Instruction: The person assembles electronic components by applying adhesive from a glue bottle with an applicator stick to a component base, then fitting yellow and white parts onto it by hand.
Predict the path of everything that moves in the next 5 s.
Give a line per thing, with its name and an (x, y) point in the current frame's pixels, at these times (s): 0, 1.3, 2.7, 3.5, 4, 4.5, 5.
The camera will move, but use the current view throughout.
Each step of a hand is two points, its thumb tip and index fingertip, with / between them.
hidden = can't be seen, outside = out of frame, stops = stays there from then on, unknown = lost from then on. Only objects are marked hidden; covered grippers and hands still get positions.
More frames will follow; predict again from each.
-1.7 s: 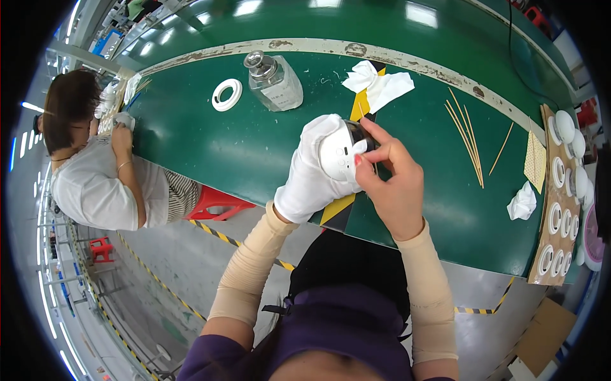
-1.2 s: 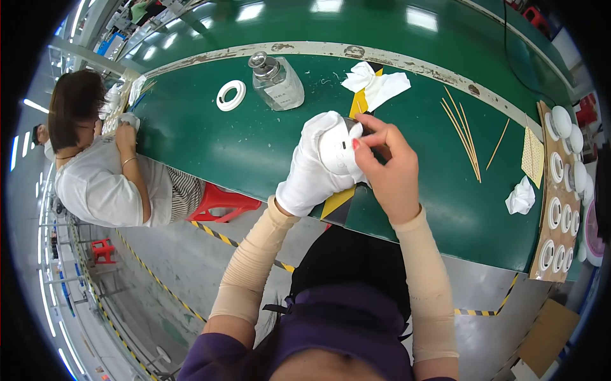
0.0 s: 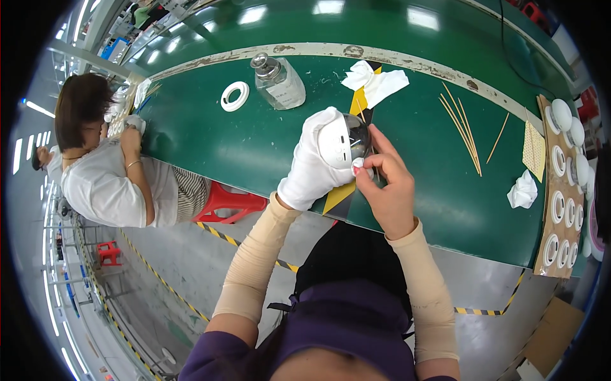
white round device with glossy dark dome: (344, 142) (344, 137) (342, 141) (343, 140) (344, 140) (351, 139) (362, 139)
small white wiping cloth: (359, 166) (359, 158) (360, 154) (373, 154) (370, 157) (280, 50) (275, 61)
left hand: (362, 168)/(329, 114) (361, 169)/(334, 107) (361, 169)/(334, 112) (362, 171)/(335, 110) (363, 171)/(336, 110) (364, 168)/(343, 109) (371, 170)/(354, 108)
right hand: (359, 167)/(364, 166) (355, 161)/(363, 159) (359, 161)/(365, 160) (373, 154)/(376, 152) (369, 162)/(372, 159) (284, 58)/(287, 52) (287, 63)/(281, 60)

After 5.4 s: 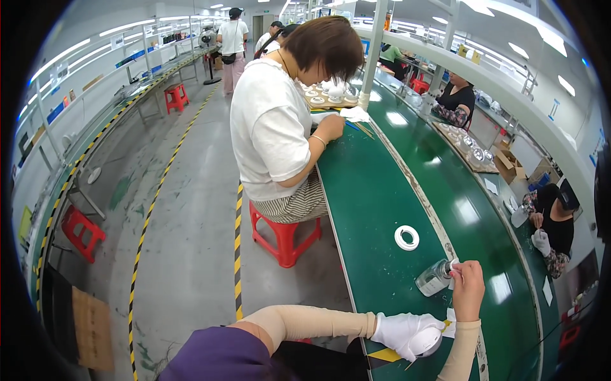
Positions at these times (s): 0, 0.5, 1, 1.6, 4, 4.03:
white round device with glossy dark dome: (427, 341) (428, 340) (425, 346) (416, 336) (415, 332) (417, 331)
small white wiping cloth: (453, 267) (437, 367) (419, 368) (420, 347) (420, 334) (423, 333)
left hand: (410, 357)/(441, 325) (411, 357)/(442, 323) (411, 361)/(438, 337) (406, 356)/(433, 322) (411, 355)/(432, 322) (407, 353)/(431, 315)
right hand: (456, 274)/(457, 270) (439, 368)/(443, 364) (422, 370)/(424, 368) (419, 351)/(424, 349) (427, 335)/(428, 333) (427, 330)/(427, 329)

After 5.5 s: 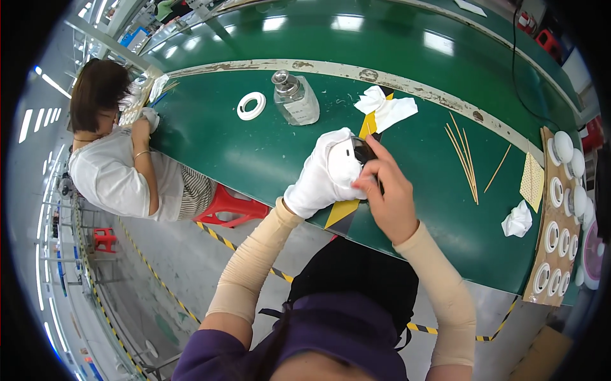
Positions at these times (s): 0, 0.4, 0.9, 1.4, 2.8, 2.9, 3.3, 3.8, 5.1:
small white wiping cloth: (359, 184) (364, 177) (363, 180) (363, 189) (376, 191) (375, 188) (363, 186) (364, 177) (362, 184)
right hand: (364, 169)/(369, 168) (362, 181)/(369, 183) (368, 186)/(372, 178) (357, 190)/(366, 184) (368, 186)/(379, 183) (371, 182)/(381, 179) (373, 194)/(368, 187) (373, 195)/(367, 181) (367, 196)/(364, 188)

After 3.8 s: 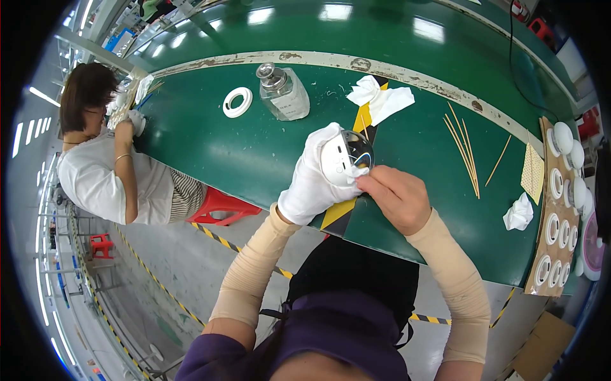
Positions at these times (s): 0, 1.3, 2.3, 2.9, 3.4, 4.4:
white round device with glossy dark dome: (347, 159) (346, 159) (350, 150) (354, 148) (351, 153) (357, 150)
small white wiping cloth: (360, 173) (358, 181) (374, 164) (369, 148) (363, 145) (384, 127)
left hand: (365, 188)/(335, 128) (363, 188)/(335, 128) (370, 181)/(340, 120) (370, 173)/(340, 117) (367, 180)/(339, 123) (378, 184)/(357, 128)
right hand: (370, 193)/(364, 178) (364, 194)/(360, 186) (380, 168)/(379, 162) (364, 154)/(365, 148) (365, 143)/(366, 141) (390, 132)/(383, 125)

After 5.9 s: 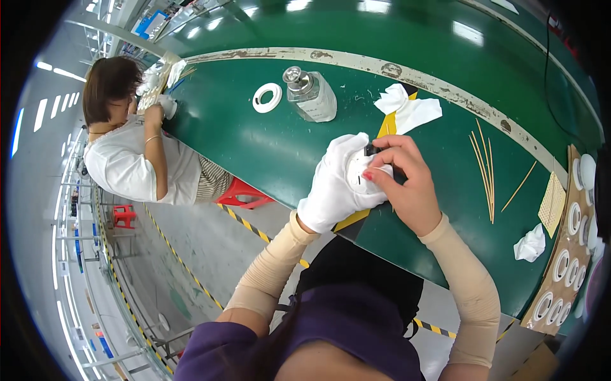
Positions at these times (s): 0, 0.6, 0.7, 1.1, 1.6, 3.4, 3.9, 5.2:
small white wiping cloth: (378, 175) (371, 163) (375, 166) (376, 160) (382, 157) (384, 163) (390, 177) (369, 166)
right hand: (371, 176)/(376, 170) (360, 156)/(366, 153) (366, 169)/(365, 163) (373, 164)/(371, 154) (374, 166)/(373, 148) (376, 166)/(370, 152) (401, 161)/(386, 146) (376, 167)/(377, 159)

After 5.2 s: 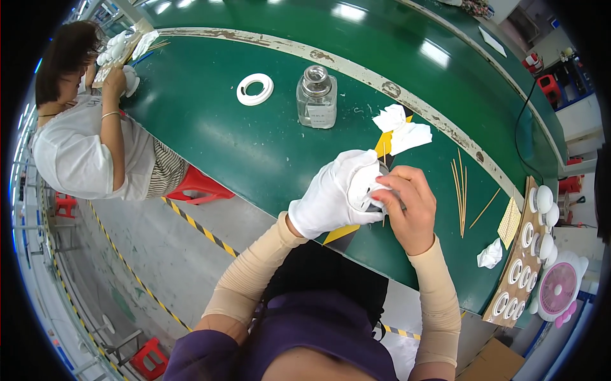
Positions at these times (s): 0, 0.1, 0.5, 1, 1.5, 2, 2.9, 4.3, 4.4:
small white wiping cloth: (375, 185) (376, 184) (377, 179) (387, 155) (382, 190) (380, 184) (383, 178) (391, 207) (392, 206)
right hand: (380, 187)/(385, 179) (375, 187)/(384, 180) (376, 181)/(388, 176) (392, 156)/(396, 151) (379, 187)/(386, 180) (389, 191)/(383, 178) (385, 195)/(385, 185) (382, 181)/(383, 171) (382, 180)/(383, 170)

